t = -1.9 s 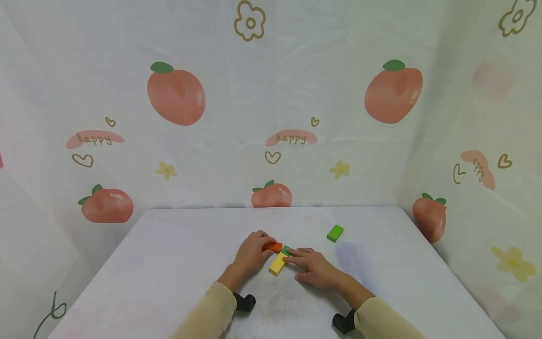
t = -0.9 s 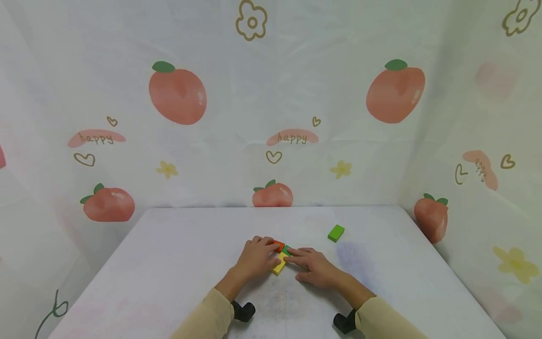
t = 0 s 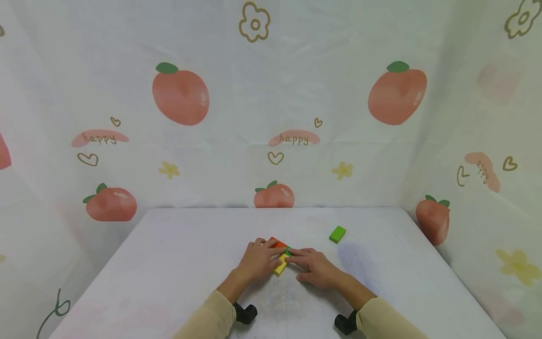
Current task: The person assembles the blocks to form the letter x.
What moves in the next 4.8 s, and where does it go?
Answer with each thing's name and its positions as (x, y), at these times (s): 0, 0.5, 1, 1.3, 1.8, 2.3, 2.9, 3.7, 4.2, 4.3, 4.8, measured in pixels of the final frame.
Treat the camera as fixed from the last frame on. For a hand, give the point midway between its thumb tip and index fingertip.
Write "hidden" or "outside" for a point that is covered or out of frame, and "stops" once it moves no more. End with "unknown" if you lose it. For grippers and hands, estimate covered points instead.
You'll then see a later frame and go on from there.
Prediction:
right hand: (288, 271) (286, 269) (286, 266) (288, 262) (296, 249) (308, 242) (316, 239) (328, 240) stops

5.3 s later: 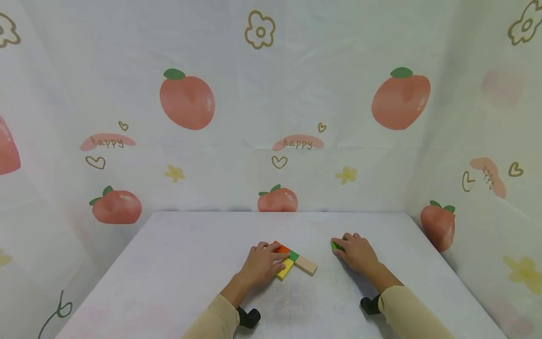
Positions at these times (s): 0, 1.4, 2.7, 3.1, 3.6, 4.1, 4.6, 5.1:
light green rectangular block: (336, 246) (332, 241) (314, 245) (310, 246) (307, 247) (305, 248) stops
right hand: (333, 249) (326, 246) (308, 251) (304, 252) (301, 253) stops

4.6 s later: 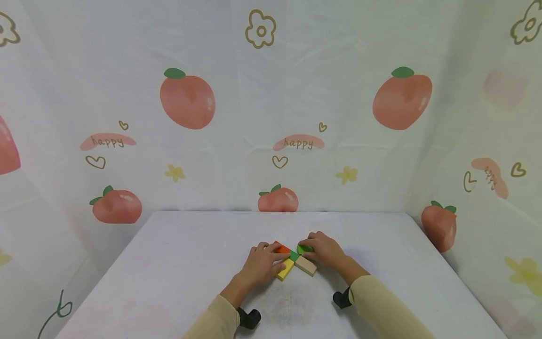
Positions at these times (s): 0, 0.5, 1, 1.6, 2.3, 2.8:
left hand: (285, 263) (285, 263) (285, 262) (285, 262) (286, 260) (276, 250)
right hand: (299, 254) (299, 253) (297, 253) (296, 252) (295, 249) (308, 245)

